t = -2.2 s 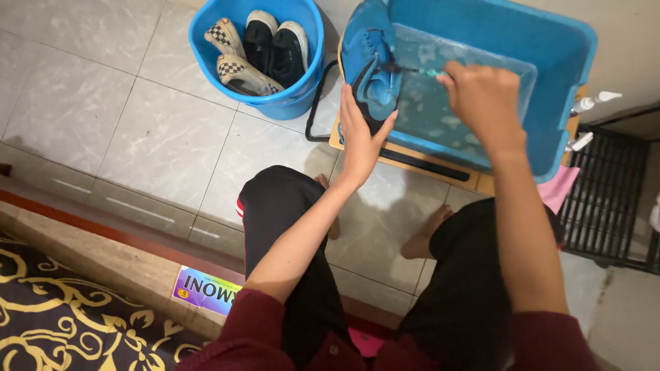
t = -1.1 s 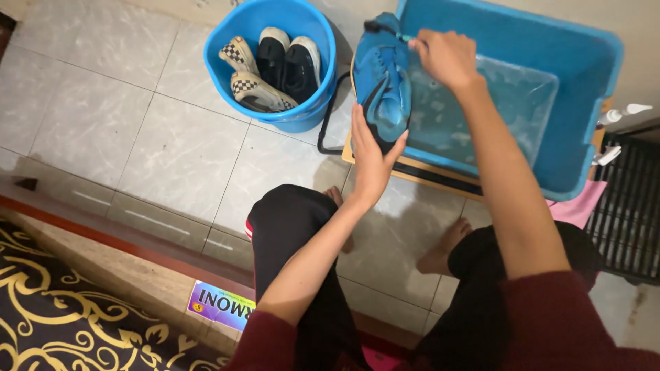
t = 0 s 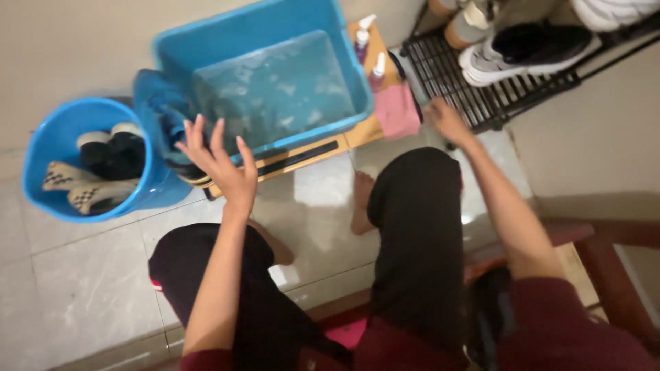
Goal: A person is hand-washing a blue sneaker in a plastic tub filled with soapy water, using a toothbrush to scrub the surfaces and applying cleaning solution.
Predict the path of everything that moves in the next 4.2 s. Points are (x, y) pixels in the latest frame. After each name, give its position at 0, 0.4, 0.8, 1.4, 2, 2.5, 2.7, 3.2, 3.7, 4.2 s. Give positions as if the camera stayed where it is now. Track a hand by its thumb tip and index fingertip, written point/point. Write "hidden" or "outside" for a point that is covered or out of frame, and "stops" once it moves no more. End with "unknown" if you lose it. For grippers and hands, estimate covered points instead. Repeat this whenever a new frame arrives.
blue sneaker: (168, 124) (157, 146) stops
black and teal toothbrush: (426, 109) (391, 98) (342, 81) (273, 123) (256, 118) (245, 121) (250, 120) stops
purple pump bottle: (362, 42) (362, 42) (362, 42) (354, 29) outside (305, 90) (306, 100) (291, 93) (297, 91) (303, 89)
left hand: (237, 137)/(221, 120) (285, 140)/(291, 126) (359, 84)/(364, 97) (276, 114)/(298, 120) (256, 113)/(262, 125) (246, 115)/(257, 123) (249, 119)/(258, 118) (251, 113)/(268, 113) (250, 113)/(267, 111) (249, 116)/(259, 110)
right hand: (427, 108)/(426, 106) (399, 110)/(398, 105) (362, 92)/(359, 92) (345, 22)/(345, 33) outside (313, 17)/(294, 72) (287, 39)/(284, 94) (259, 38)/(275, 92) (263, 44)/(282, 90) (265, 42)/(284, 87)

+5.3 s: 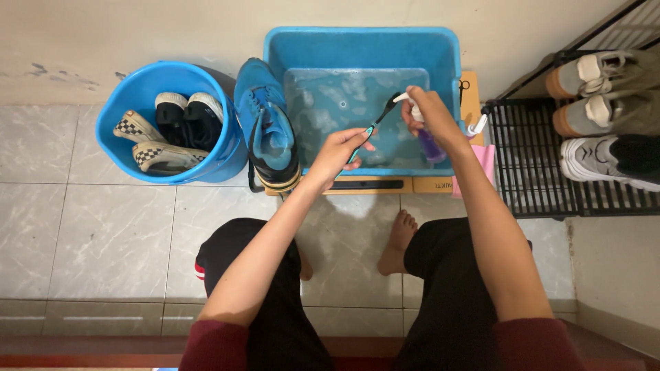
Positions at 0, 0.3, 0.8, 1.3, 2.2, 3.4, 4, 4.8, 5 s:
blue sneaker: (266, 125) (266, 125) (266, 125) (266, 125) (266, 125) (266, 125) (266, 122) (312, 121) (322, 117)
black and teal toothbrush: (369, 131) (370, 131) (371, 130) (367, 130) (368, 128) (379, 94) (307, 113) (390, 104) (404, 135)
purple pump bottle: (425, 131) (425, 131) (427, 129) (468, 95) stops
left hand: (366, 134)/(372, 129) (366, 135)/(373, 129) (366, 135)/(374, 130) (365, 133)/(374, 131) (368, 129)/(372, 133) (272, 102)/(261, 84) (295, 117)/(266, 117) (300, 124)/(303, 126) (304, 119)/(308, 123)
right hand: (405, 89)/(403, 122) (405, 88)/(403, 122) (410, 85)/(406, 119) (489, 49)/(470, 73) (464, 89)/(469, 87) (387, 111)/(373, 120) (288, 122)/(297, 126) (396, 115)/(396, 125) (417, 145)/(415, 145)

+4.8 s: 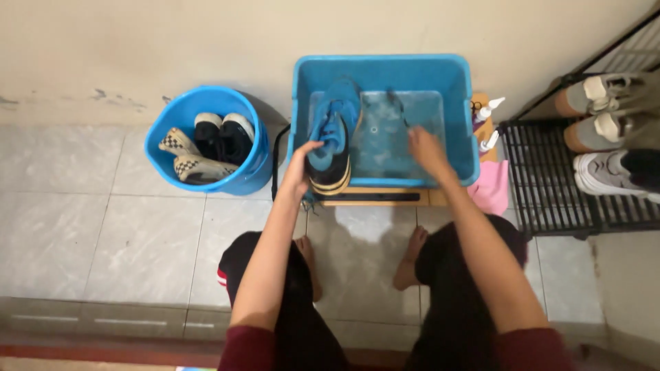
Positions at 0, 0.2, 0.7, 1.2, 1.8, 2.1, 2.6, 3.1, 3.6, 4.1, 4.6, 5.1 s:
blue sneaker: (334, 134) (343, 130) (353, 130) (356, 140) (363, 146) (358, 148) (351, 142) (344, 141) (342, 142) (341, 140) (344, 142) (348, 143)
black and teal toothbrush: (404, 122) (418, 152) (415, 161) (432, 118) (423, 131) (420, 131) (402, 128) (373, 153) (357, 170) (366, 157) (393, 138) (391, 142)
left hand: (323, 137)/(325, 140) (327, 133)/(330, 138) (331, 140)/(334, 143) (332, 153)/(334, 156) (358, 158)/(306, 129) (339, 147)/(293, 120) (322, 139)/(299, 129) (314, 139)/(296, 135) (314, 137)/(295, 133) (311, 137)/(291, 138) (318, 138)/(297, 133) (328, 143)/(305, 132)
right hand: (410, 132)/(410, 141) (431, 161)/(429, 161) (424, 169)/(423, 168) (416, 111)/(414, 125) (398, 125)/(403, 137) (393, 125)/(397, 140) (403, 139)/(400, 158) (380, 170)/(376, 161) (364, 180)/(364, 175) (370, 168)/(373, 167) (397, 147)/(399, 151) (393, 153)/(397, 155)

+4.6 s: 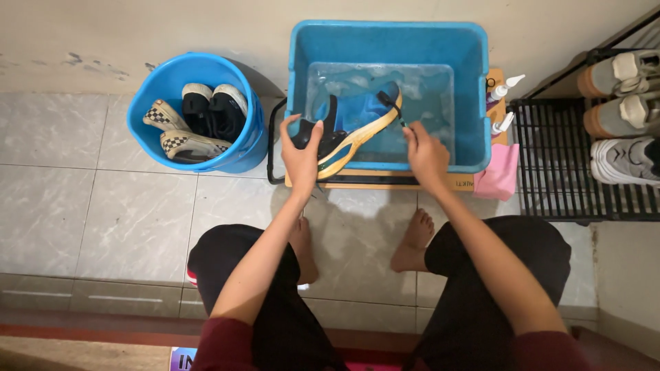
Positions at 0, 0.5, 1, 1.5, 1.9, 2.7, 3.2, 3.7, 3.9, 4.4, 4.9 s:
blue sneaker: (349, 126) (353, 129) (357, 131) (361, 137) (364, 134) (365, 132) stops
black and teal toothbrush: (401, 121) (398, 124) (382, 153) (410, 132) (385, 152) (379, 154) (403, 133) (411, 126) (411, 127) (398, 136) (367, 164)
left hand: (319, 120)/(296, 113) (330, 126)/(304, 112) (338, 129)/(312, 112) (352, 141)/(328, 118) (337, 139)/(315, 120) (337, 143)/(315, 125) (340, 146)/(317, 127) (339, 145)/(316, 128) (339, 146)/(317, 131) (331, 142)/(310, 129) (326, 138)/(307, 125)
right hand: (405, 131)/(406, 135) (400, 136)/(404, 138) (388, 164)/(391, 159) (415, 140)/(420, 143) (388, 162)/(389, 160) (382, 163)/(383, 162) (406, 140)/(404, 147) (419, 131)/(420, 146) (418, 132)/(413, 149) (397, 142)/(404, 146) (370, 172)/(374, 168)

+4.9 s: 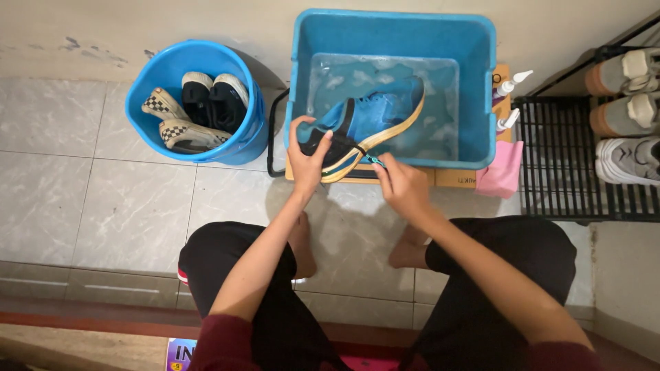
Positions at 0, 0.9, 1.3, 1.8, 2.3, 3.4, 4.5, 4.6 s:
blue sneaker: (365, 123) (366, 127) (371, 132) (361, 138) (353, 136) (341, 131) stops
black and teal toothbrush: (370, 159) (417, 120) (428, 119) (419, 123) (362, 169) (397, 132) (374, 144) (383, 140)
left hand: (329, 131)/(310, 118) (344, 135)/(324, 118) (354, 141)/(336, 120) (333, 137)/(311, 113) (314, 134)/(296, 123) (300, 133)/(282, 124) stops
right hand: (374, 168)/(377, 163) (421, 125)/(428, 134) (432, 125)/(435, 129) (422, 134)/(424, 128) (365, 177)/(368, 180) (400, 143)/(406, 151) (378, 154)/(388, 157) (384, 151)/(395, 155)

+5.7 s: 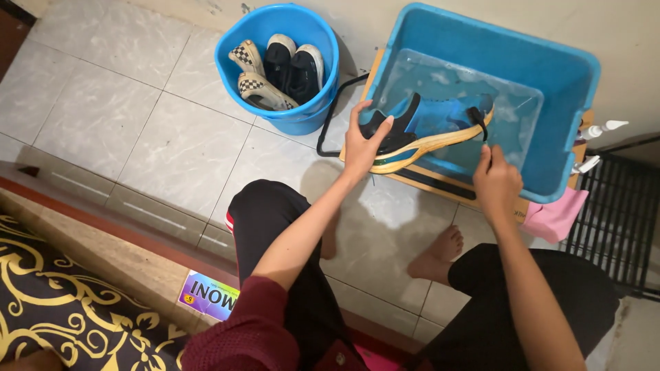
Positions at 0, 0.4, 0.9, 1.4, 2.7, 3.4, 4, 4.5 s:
blue sneaker: (427, 128) (427, 128) (427, 131) (425, 129) (433, 133) (439, 143) stops
black and teal toothbrush: (485, 139) (486, 138) (493, 136) (465, 137) (494, 135) (498, 149) (492, 156) (482, 153)
left hand: (390, 116)/(367, 99) (391, 116)/(369, 98) (393, 118)/(371, 98) (389, 116)/(369, 97) (393, 124)/(381, 99) (410, 146)/(401, 108) (409, 151)/(401, 110) (409, 151)/(401, 108)
right hand: (485, 147)/(486, 166) (485, 148)/(486, 167) (494, 145)/(496, 161) (469, 150)/(471, 160) (496, 144)/(490, 161) (499, 153)/(502, 169) (495, 161)/(499, 177) (483, 161)/(489, 176)

